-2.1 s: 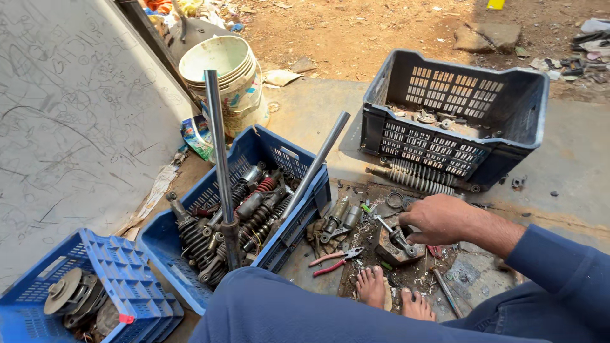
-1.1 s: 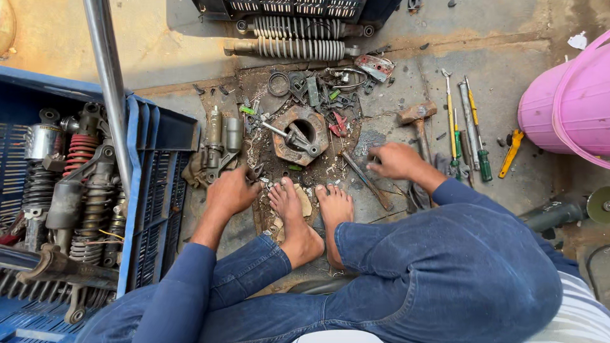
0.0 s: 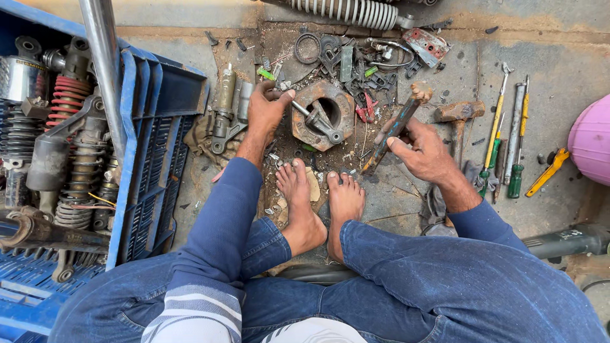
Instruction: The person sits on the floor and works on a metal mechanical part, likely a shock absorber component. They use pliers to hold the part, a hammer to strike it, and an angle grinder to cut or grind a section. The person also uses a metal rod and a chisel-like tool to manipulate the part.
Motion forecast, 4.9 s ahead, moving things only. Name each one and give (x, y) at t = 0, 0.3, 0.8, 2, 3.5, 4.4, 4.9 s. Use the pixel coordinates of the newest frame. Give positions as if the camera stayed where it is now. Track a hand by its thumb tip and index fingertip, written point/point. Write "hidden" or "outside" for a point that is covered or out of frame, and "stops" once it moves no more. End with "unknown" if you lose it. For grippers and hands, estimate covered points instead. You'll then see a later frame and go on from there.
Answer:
steel chisel with mushroomed head: (395, 129) (383, 124) (358, 127) (348, 122) (351, 123) (345, 122) (342, 122)
left hand: (292, 95)/(277, 86) (296, 95)/(291, 97) (297, 94)/(291, 96) (294, 101)/(287, 100) (291, 105)/(285, 109) (295, 94)/(287, 94) (296, 94)/(288, 94)
right hand: (390, 141)/(384, 132) (375, 139)/(372, 128) (347, 135)/(348, 119) (338, 128)/(340, 114) (343, 131)/(345, 117) (336, 128)/(339, 115) (333, 127)/(334, 115)

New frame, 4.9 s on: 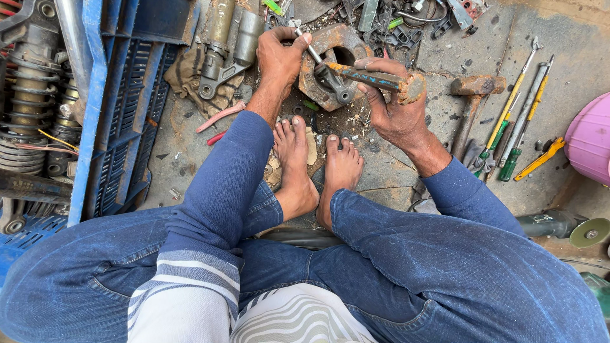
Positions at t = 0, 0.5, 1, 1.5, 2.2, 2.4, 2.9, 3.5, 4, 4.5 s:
steel chisel with mushroomed head: (374, 79) (369, 77) (374, 78) (371, 90) (364, 95) (367, 100) (337, 121) (319, 119) (334, 103) (349, 86)
rusty hammer with wooden handle: (470, 116) (470, 116) (470, 116) (476, 124) (485, 126) (522, 119) outside outside (414, 154) (387, 159)
shock absorber rod with eyelet mount: (321, 69) (322, 68) (301, 49) stops
left hand: (309, 37)/(299, 36) (309, 31)/(296, 28) (406, 119)/(408, 32) (416, 86)/(402, 92) (407, 93)/(372, 96) (410, 100)/(389, 98) (386, 119)/(361, 124) (362, 119)/(350, 119) (386, 96)/(377, 90) (383, 69)/(359, 79)
right hand: (359, 85)/(366, 69) (352, 85)/(358, 70) (355, 96)/(357, 74) (466, 96)/(499, 91) (471, 128)/(484, 120) (512, 132)/(525, 117) outside outside (398, 200)/(427, 164) (365, 190)/(384, 150)

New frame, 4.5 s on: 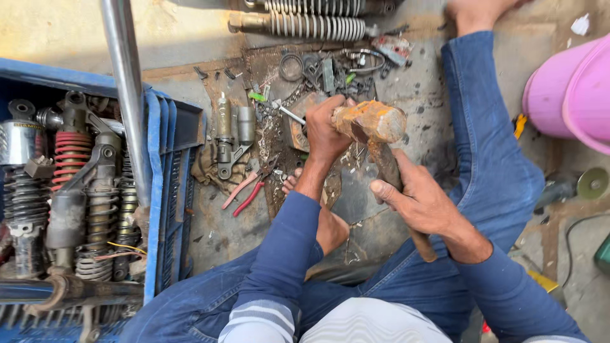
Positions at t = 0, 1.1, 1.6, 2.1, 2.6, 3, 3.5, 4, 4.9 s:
steel chisel with mushroomed head: (338, 118) (337, 127) (310, 104) (312, 168) (291, 146) (286, 138) (314, 122) (314, 121) (326, 125)
rusty hammer with wooden handle: (385, 160) (397, 162) (413, 144) (427, 160) (415, 159) (412, 158) (413, 160) stops
shock absorber rod with eyelet mount: (295, 116) (295, 116) (295, 116) (295, 116) (319, 131) (322, 134) (351, 142) stops
left hand: (357, 100)/(343, 111) (353, 109)/(345, 118) (320, 108)/(307, 110) (329, 162)/(311, 161) (299, 147)/(294, 143) (307, 131)/(292, 128) (319, 94)/(313, 101) (326, 99)/(317, 96) (349, 116)/(336, 127)
right hand: (376, 182)/(379, 151) (403, 169)/(405, 178) (401, 133)/(403, 142) (417, 143)/(417, 148) (398, 160)/(401, 164) (398, 162)/(404, 167) (398, 162)/(402, 166) (399, 161)/(403, 166) (402, 156)/(399, 159)

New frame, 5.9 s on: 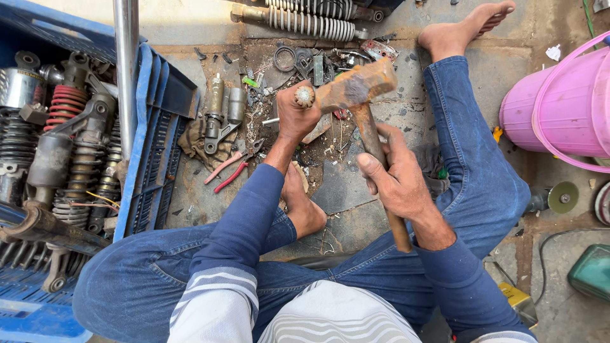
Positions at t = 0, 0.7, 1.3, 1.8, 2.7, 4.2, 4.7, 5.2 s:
steel chisel with mushroomed head: (303, 98) (305, 99) (307, 100) (278, 70) (316, 90) (278, 141) (285, 141) (286, 141)
rusty hammer with wooden handle: (369, 133) (340, 130) (352, 109) (390, 133) (414, 153) (406, 148) stops
shock absorber rod with eyelet mount: (274, 120) (274, 120) (274, 120) (274, 120) (317, 124) (302, 119) (307, 118) (311, 119)
left hand: (322, 93)/(310, 103) (321, 99)/(320, 93) (318, 94)/(315, 95) (294, 70)/(287, 76) (330, 102)/(309, 105) (295, 144)/(279, 148) (300, 144)/(290, 139) (301, 146)/(290, 139)
right hand: (360, 156)/(368, 132) (339, 158)/(345, 111) (358, 138)/(360, 101) (380, 132)/(382, 137) (407, 143)/(408, 148) (396, 144)/(399, 148) stops

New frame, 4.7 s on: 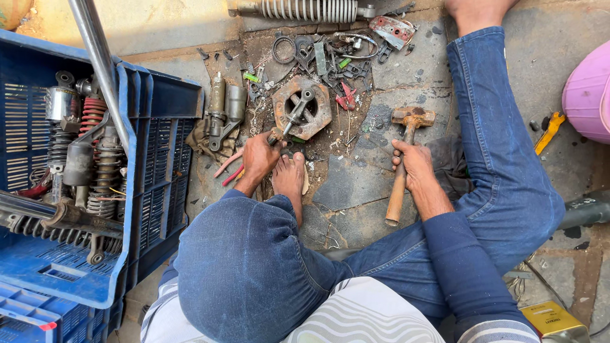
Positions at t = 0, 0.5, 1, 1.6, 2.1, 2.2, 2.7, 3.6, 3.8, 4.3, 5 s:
steel chisel with mushroomed head: (272, 139) (272, 140) (271, 141) (258, 102) (263, 103) (261, 103) (263, 110) (276, 125) (272, 125) (276, 114) (289, 120)
rusty hammer with wooden handle: (407, 145) (407, 144) (407, 145) (407, 145) (407, 145) (407, 144) (407, 145) (414, 154) (407, 150) (379, 157) (334, 158)
left hand: (286, 142)/(278, 136) (286, 144)/(278, 137) (286, 145)/(276, 139) (286, 91)/(274, 111) (282, 88)/(281, 104) (279, 87)/(279, 103) (281, 98)/(281, 111) (297, 118)/(296, 119) (283, 112)/(294, 109) (295, 111)/(285, 123) (305, 123)/(299, 122)
right hand: (393, 139)/(397, 144) (394, 140)/(400, 143) (394, 140)/(399, 143) (393, 141)/(397, 146) (393, 142)/(397, 146) (393, 142)/(398, 145) (393, 141)/(397, 145) (400, 140)/(401, 144) (396, 138)/(394, 141) (365, 163)/(372, 163) (337, 183)/(341, 177)

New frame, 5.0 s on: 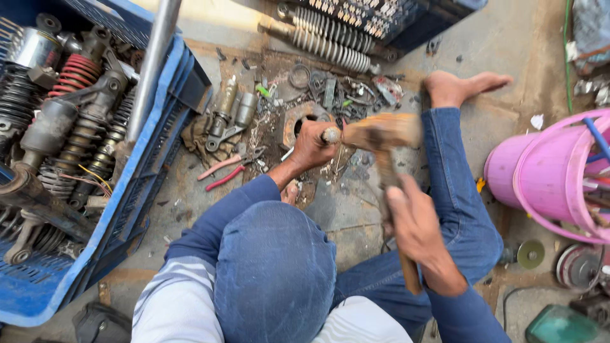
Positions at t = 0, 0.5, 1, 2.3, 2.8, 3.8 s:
steel chisel with mushroomed head: (328, 136) (328, 128) (328, 138) (328, 132) (332, 132) (306, 115)
rusty hammer with wooden handle: (388, 173) (382, 163) (388, 167) outside (560, 151) (415, 188)
left hand: (341, 142)/(337, 140) (339, 132)/(342, 130) (337, 142)/(341, 137) (339, 135)/(335, 134) (341, 137)/(341, 130) (324, 118)/(311, 128)
right hand: (395, 194)/(386, 191) (380, 174)/(382, 180) (383, 189)/(381, 185) outside (534, 194)/(498, 192) (424, 202)/(399, 209)

